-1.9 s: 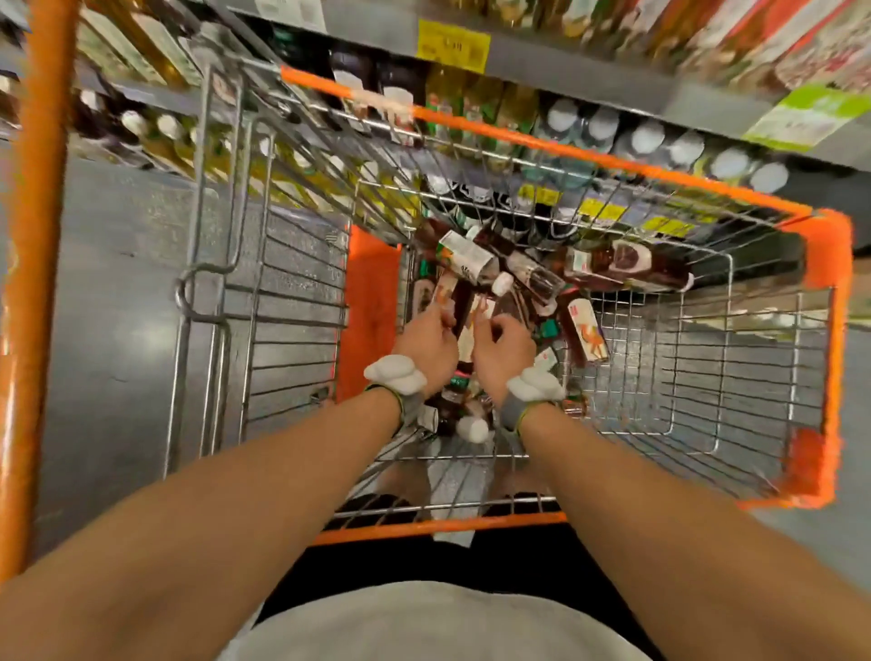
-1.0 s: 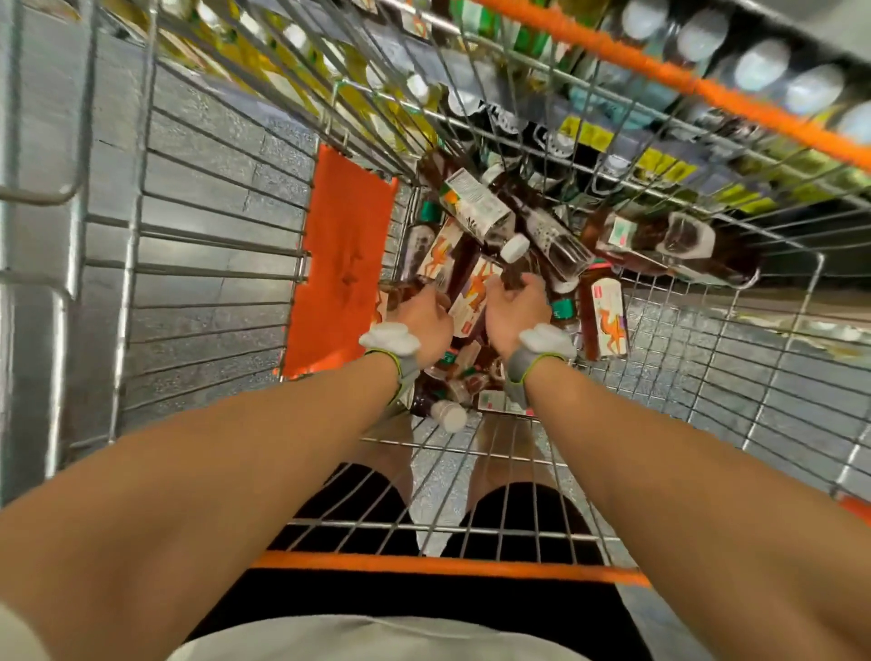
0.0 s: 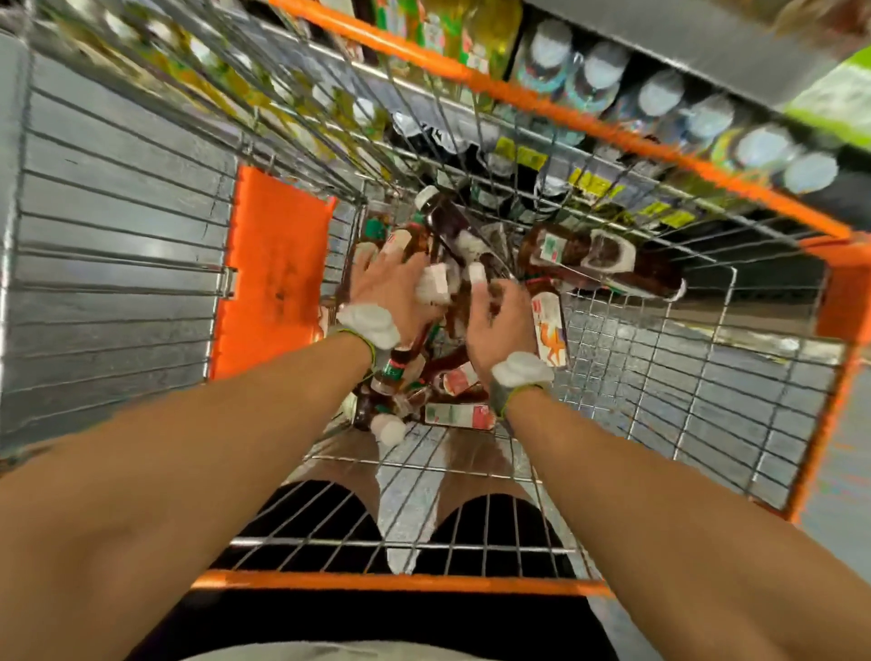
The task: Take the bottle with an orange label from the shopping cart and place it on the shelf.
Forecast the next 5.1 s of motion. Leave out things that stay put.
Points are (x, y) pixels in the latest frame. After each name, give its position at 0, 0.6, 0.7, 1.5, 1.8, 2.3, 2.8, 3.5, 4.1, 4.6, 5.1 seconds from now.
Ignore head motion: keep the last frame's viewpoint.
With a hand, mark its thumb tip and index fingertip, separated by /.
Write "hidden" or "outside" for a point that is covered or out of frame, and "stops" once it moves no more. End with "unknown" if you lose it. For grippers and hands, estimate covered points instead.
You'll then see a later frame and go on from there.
loquat tea bottle with white cap: (412, 266) (392, 281) (394, 281) (347, 154) outside hidden hidden hidden hidden hidden hidden
loquat tea bottle with white cap: (463, 238) (462, 268) (461, 268) (431, 185) hidden hidden hidden hidden hidden hidden hidden
left hand: (444, 303)/(419, 268) (411, 277)/(363, 272) (411, 275)/(359, 267) (368, 101)/(314, 100) unknown
right hand: (481, 282)/(490, 286) (445, 320)/(498, 289) (452, 316)/(502, 286) (391, 267)/(482, 230) unknown

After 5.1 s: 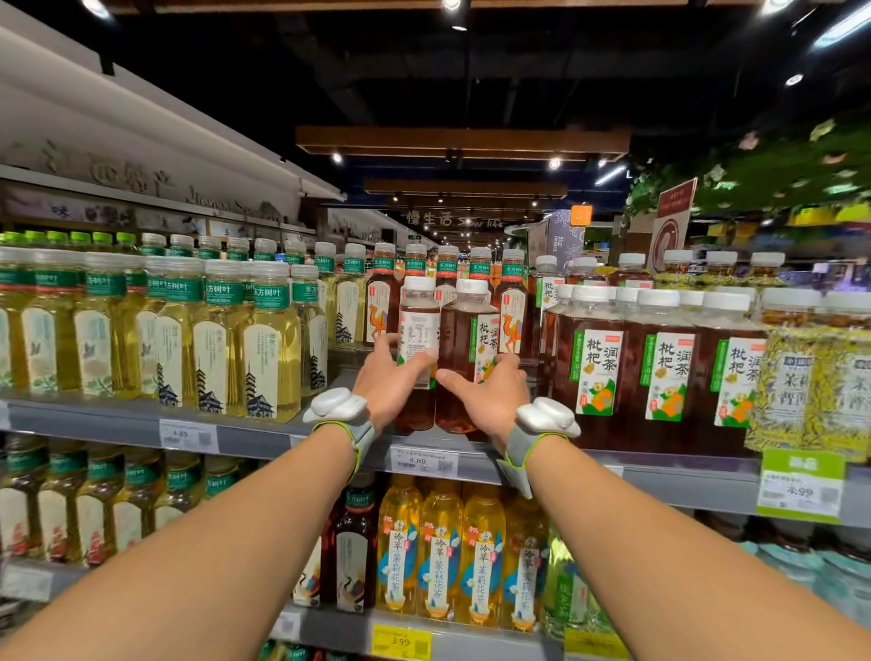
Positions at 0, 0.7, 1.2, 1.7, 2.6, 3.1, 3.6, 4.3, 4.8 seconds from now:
loquat tea bottle with white cap: (415, 354) (408, 354) (409, 353) (482, 340) (599, 353) (590, 364) (598, 360) (589, 359) (589, 367)
loquat tea bottle with white cap: (468, 356) (466, 356) (465, 358) (555, 352) (757, 383) (790, 398) (820, 361) (737, 378) (734, 377)
left hand: (438, 347)/(407, 335) (441, 349)/(401, 334) (439, 351)/(397, 341) (517, 345)/(465, 321) (642, 349)/(563, 338) (624, 377)/(546, 353) (675, 379)/(698, 302) (671, 371)/(688, 314) (580, 379)/(531, 349)
right hand: (437, 371)/(494, 360) (434, 375)/(491, 361) (428, 377)/(483, 362) (505, 378)/(565, 363) (696, 398)/(769, 369) (732, 398)/(807, 377) (756, 385)/(827, 355) (696, 402)/(769, 361) (696, 403)/(757, 373)

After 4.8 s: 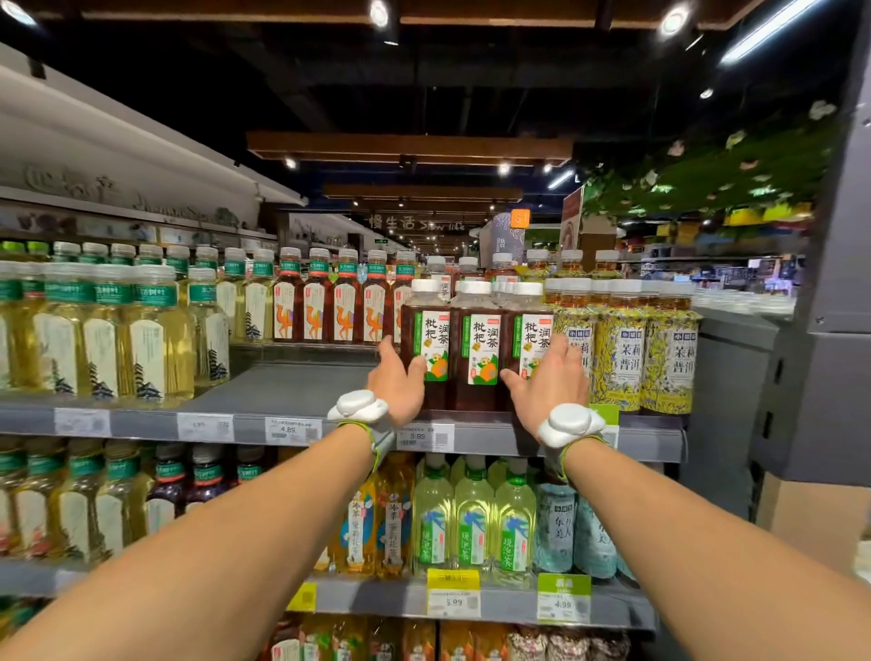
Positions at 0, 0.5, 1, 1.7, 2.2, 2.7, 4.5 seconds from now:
left hand: (418, 356)/(387, 334) (426, 365)/(400, 343) (436, 432)/(431, 429) outside outside outside outside
right hand: (503, 370)/(550, 344) (506, 371)/(553, 357) (492, 440)/(505, 448) outside outside outside outside

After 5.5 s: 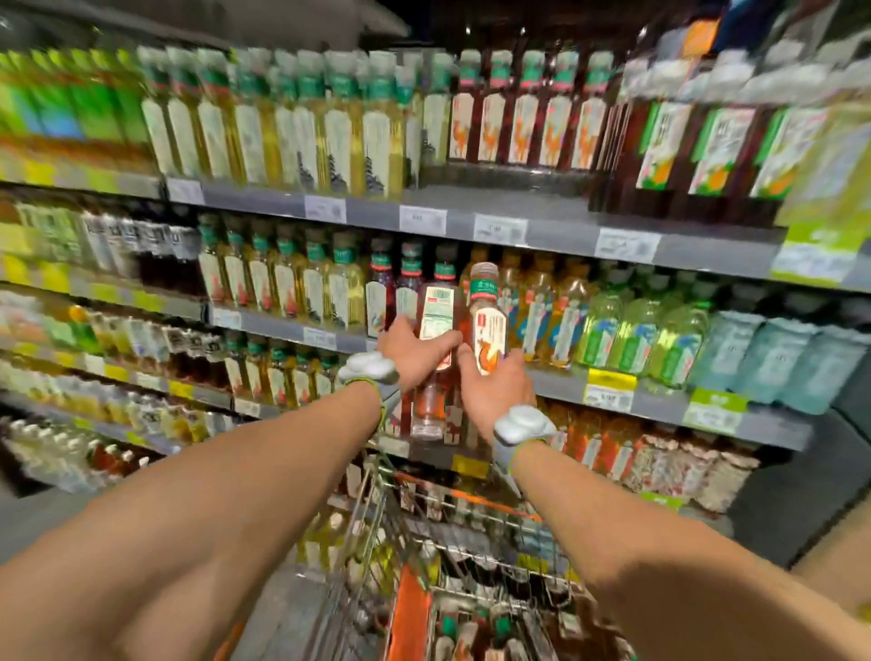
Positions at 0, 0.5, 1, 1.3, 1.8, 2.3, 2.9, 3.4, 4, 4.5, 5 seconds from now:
tea bottle with orange camel label: (435, 348) (442, 145) (485, 82) (470, 147) (473, 192) (466, 178) (465, 142) (462, 142) (457, 139) (426, 137) (418, 137)
tea bottle with orange camel label: (485, 327) (497, 125) (524, 105) (516, 144) (513, 147) (512, 145) (512, 147) (505, 146) stops
left hand: (462, 334)/(424, 330) (472, 127)/(434, 118) (509, 108)/(475, 64) (478, 179)/(462, 130) (463, 140)/(441, 184) (479, 172)/(453, 158) (468, 184)/(457, 126) (485, 170)/(444, 140) (482, 124)/(474, 115) (442, 127)/(435, 113) (439, 127)/(431, 113)
right hand: (462, 346)/(497, 365) (474, 145)/(515, 160) (502, 130)/(545, 117) (491, 168)/(542, 147) (491, 159)/(532, 154) (489, 163)/(529, 157) (488, 156)/(526, 154) (483, 156)/(518, 158) (488, 164)/(522, 156) (482, 159)/(519, 156) (479, 157)/(517, 153)

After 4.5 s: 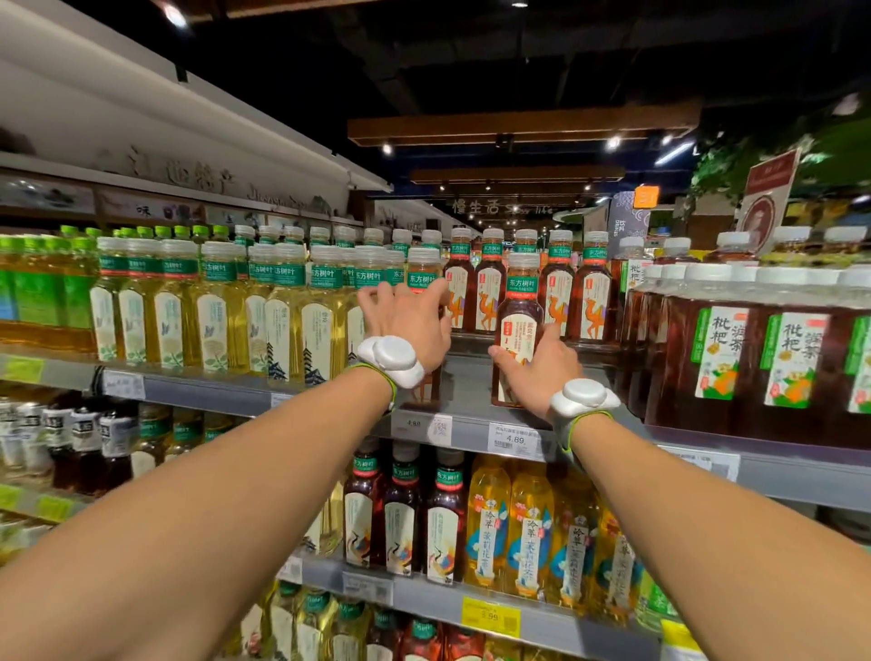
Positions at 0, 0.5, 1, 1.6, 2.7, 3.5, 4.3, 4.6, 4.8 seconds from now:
tea bottle with orange camel label: (517, 331) (515, 332) (518, 330) (473, 332) (457, 332) stops
left hand: (442, 314)/(434, 299) (438, 314)/(428, 299) (508, 327)/(492, 300) (448, 344)/(454, 302) (425, 476)/(426, 453) outside outside outside outside
right hand: (490, 346)/(533, 338) (488, 346)/(530, 337) (510, 355)/(533, 343) (456, 355)/(497, 335) (458, 442)/(476, 455) outside outside outside outside

